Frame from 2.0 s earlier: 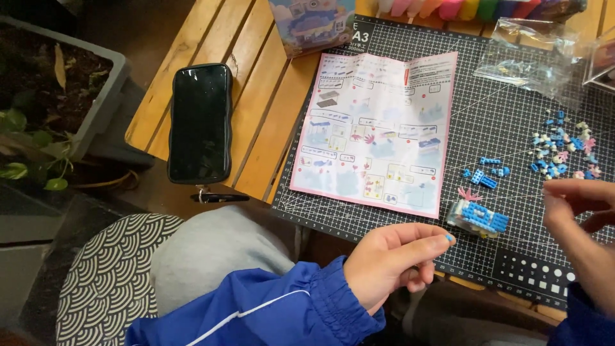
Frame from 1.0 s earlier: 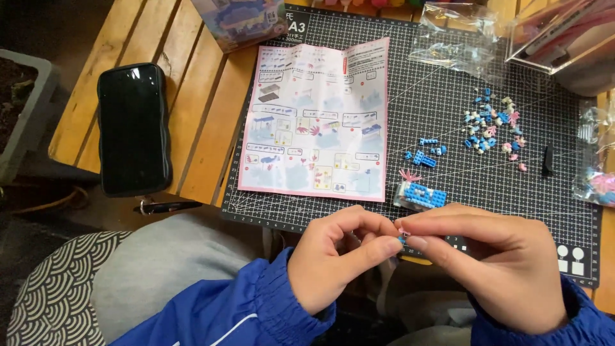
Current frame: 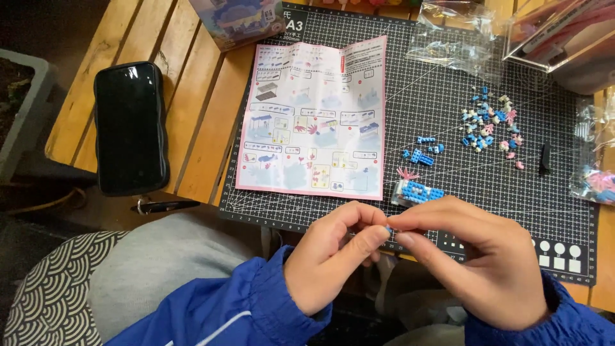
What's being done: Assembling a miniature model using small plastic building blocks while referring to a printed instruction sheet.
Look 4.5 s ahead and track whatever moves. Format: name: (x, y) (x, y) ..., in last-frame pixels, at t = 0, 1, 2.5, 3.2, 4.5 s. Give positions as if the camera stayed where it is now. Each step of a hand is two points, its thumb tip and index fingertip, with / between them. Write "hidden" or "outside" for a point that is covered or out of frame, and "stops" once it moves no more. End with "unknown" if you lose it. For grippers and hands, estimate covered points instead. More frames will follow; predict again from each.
small blue brick: (389, 231) (408, 219) hidden hidden (404, 205)
small pink branch piece: hidden (417, 216) (416, 203) (420, 220) (418, 203)
left hand: (382, 231)/(388, 230) (399, 221)/(404, 225) (405, 204)/(410, 202) (410, 225)/(412, 221) (402, 214)/(397, 207)
right hand: (401, 240)/(393, 224) (418, 223)/(412, 214) (422, 202)/(423, 189) (420, 219)/(424, 207) (420, 212)/(422, 201)

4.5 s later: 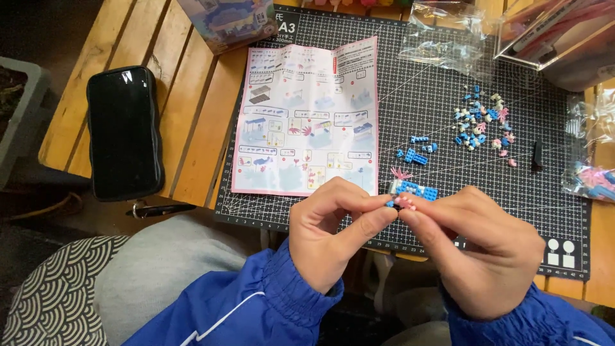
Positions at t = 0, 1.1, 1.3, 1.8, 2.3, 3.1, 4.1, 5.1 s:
small blue brick: (390, 204) (389, 205) (391, 209) (400, 216) (427, 182) (419, 189) hidden hidden
small pink branch piece: (406, 202) (400, 207) (402, 213) (409, 212) (432, 179) (424, 184) hidden hidden
left hand: (389, 213)/(384, 206) (387, 213)/(384, 208) (390, 220)/(386, 213) (402, 224)/(390, 219) (400, 207)/(395, 180) (408, 205)/(411, 186) stops
right hand: (407, 211)/(409, 200) (400, 219)/(401, 204) (404, 224)/(401, 208) (414, 218)/(404, 209) (439, 186)/(434, 175) (430, 189)/(423, 183) (425, 187)/(423, 190) (423, 189)/(420, 189)

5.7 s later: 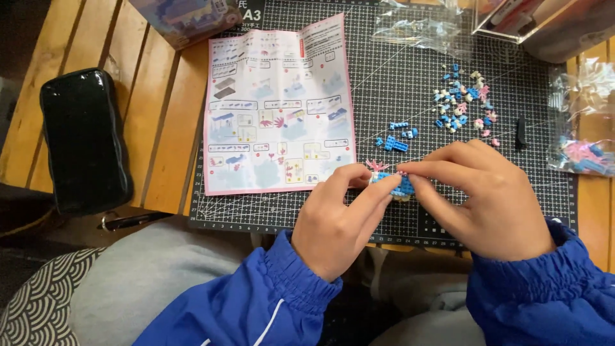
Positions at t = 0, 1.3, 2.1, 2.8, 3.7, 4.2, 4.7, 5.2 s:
small pink branch piece: (402, 174) hidden (401, 167) hidden (400, 172) (389, 176) (375, 181) (377, 182)
blue and white block model: (393, 184) (392, 181) (390, 183) (390, 183) (376, 179) (369, 174) (354, 174) (358, 175)
left hand: (383, 192)/(393, 175) (387, 190)/(386, 177) (385, 189)/(386, 178) (386, 197)/(371, 164) (376, 191)/(340, 152) (382, 199)/(355, 163) (372, 193)/(345, 162) (368, 192)/(354, 160)
right hand: (413, 182)/(404, 166) (406, 176)/(400, 167) (397, 168)/(394, 176) (400, 174)/(398, 177) (399, 178)/(394, 170) (399, 189)/(400, 172) (389, 196)/(389, 183) (387, 199)/(388, 182)

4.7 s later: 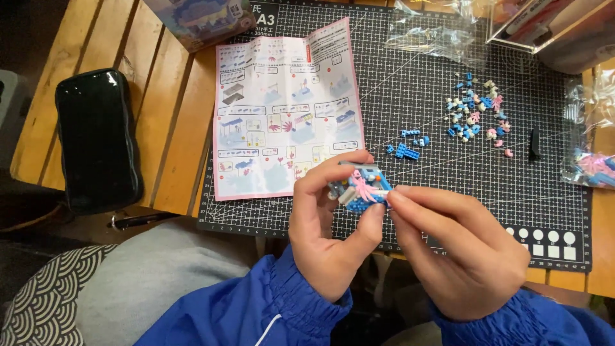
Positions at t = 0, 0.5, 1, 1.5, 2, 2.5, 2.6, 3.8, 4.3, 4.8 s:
small pink branch piece: (381, 194) (383, 195) (384, 197) (388, 207) (402, 197) hidden hidden hidden hidden hidden
blue and white block model: (360, 187) (364, 188) (366, 190) (367, 194) (373, 187) (392, 182) (394, 182) (388, 190) (386, 185) (383, 185)
left hand: (378, 207)/(351, 174) (374, 206)/(360, 173) (379, 207)/(364, 175) (378, 211)/(364, 182) (389, 204)/(370, 167) (384, 195)/(385, 149) (386, 193)/(389, 151) (390, 197)/(383, 174) (381, 192)/(392, 189) (380, 195)/(388, 193)
right hand: (395, 209)/(395, 197) (393, 212)/(394, 196) (396, 218)/(396, 199) (395, 221)/(399, 197) (402, 204)/(402, 181) (420, 180)/(413, 173) (419, 181)/(409, 176) (402, 177)/(402, 176) (400, 178)/(400, 178) (400, 176)/(400, 186)

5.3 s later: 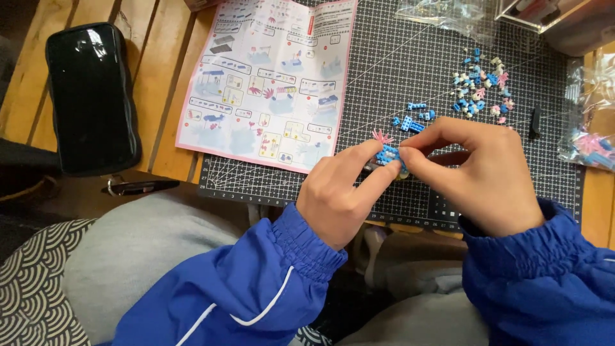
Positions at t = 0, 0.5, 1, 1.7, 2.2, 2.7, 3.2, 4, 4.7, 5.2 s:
small pink branch piece: hidden (407, 148) hidden hidden (401, 160) (405, 168) (408, 176) (408, 176) (408, 176) hidden
left hand: (384, 166)/(394, 163) (382, 160)/(402, 153) (385, 160)/(399, 149) (386, 161)/(399, 148) (397, 180)/(396, 155) (393, 175)/(395, 153) (389, 183)/(385, 155) (380, 174)/(382, 163) (397, 179)/(400, 167) (385, 167)/(383, 124)
right hand: (404, 150)/(404, 157) (415, 153)/(408, 146) (414, 149)/(408, 144) (412, 150)/(409, 146) (410, 162)/(403, 160) (404, 156)/(401, 161) (411, 163)/(404, 171) (421, 170)/(420, 171) (409, 183)/(399, 179) (409, 161)/(406, 167)

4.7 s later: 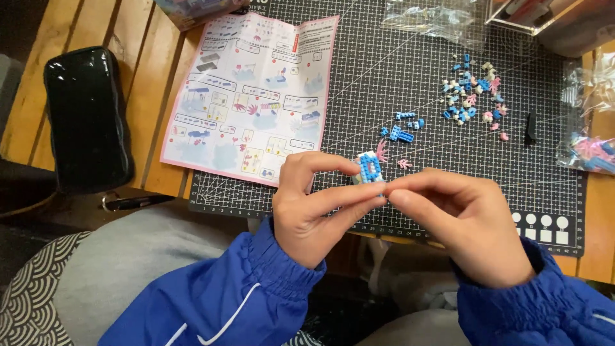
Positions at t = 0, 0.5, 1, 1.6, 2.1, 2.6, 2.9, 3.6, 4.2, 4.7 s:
small blue brick: hidden (392, 175) hidden hidden hidden hidden hidden hidden hidden (430, 137)
left hand: (380, 195)/(380, 185) (369, 182)/(365, 139) (372, 179)/(375, 148) (372, 177)/(376, 149) (372, 179)/(373, 150) (373, 179)/(374, 150) (372, 179)/(375, 149) (373, 178)/(374, 149) (373, 176)/(374, 145) (375, 173)/(375, 141)
right hand: (395, 197)/(386, 193) (398, 174)/(395, 180) (396, 171)/(394, 181) (392, 171)/(396, 183) (393, 170)/(396, 181) (387, 169)/(395, 183) (389, 170)/(396, 182) (391, 170)/(393, 177) (394, 175)/(392, 177) (430, 147)/(433, 138)

